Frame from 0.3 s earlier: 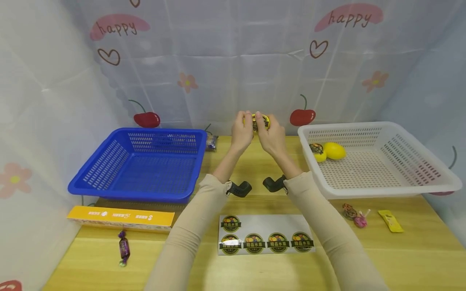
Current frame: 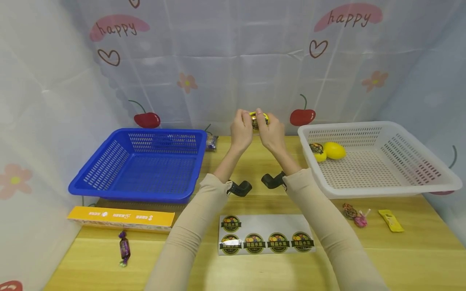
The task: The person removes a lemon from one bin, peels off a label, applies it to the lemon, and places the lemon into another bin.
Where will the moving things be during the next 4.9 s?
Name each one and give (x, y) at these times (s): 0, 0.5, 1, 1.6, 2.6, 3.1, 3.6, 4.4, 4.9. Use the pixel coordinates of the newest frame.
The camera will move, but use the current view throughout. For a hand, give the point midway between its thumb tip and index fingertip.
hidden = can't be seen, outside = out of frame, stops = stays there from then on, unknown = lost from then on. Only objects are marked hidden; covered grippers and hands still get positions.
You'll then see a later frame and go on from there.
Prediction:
yellow lemon: (258, 120) (255, 121) (254, 121) (265, 130) (358, 142) (352, 149) (352, 157) stops
round black and gold label: (258, 121) (255, 120) (254, 118) (266, 126) (359, 139) (350, 147) (347, 155) hidden hidden
left hand: (250, 115) (250, 114) (248, 113) (247, 124) (195, 148) (202, 157) stops
right hand: (261, 119) (261, 116) (263, 116) (270, 121) (361, 138) (361, 152) (342, 137) (335, 151) (333, 153)

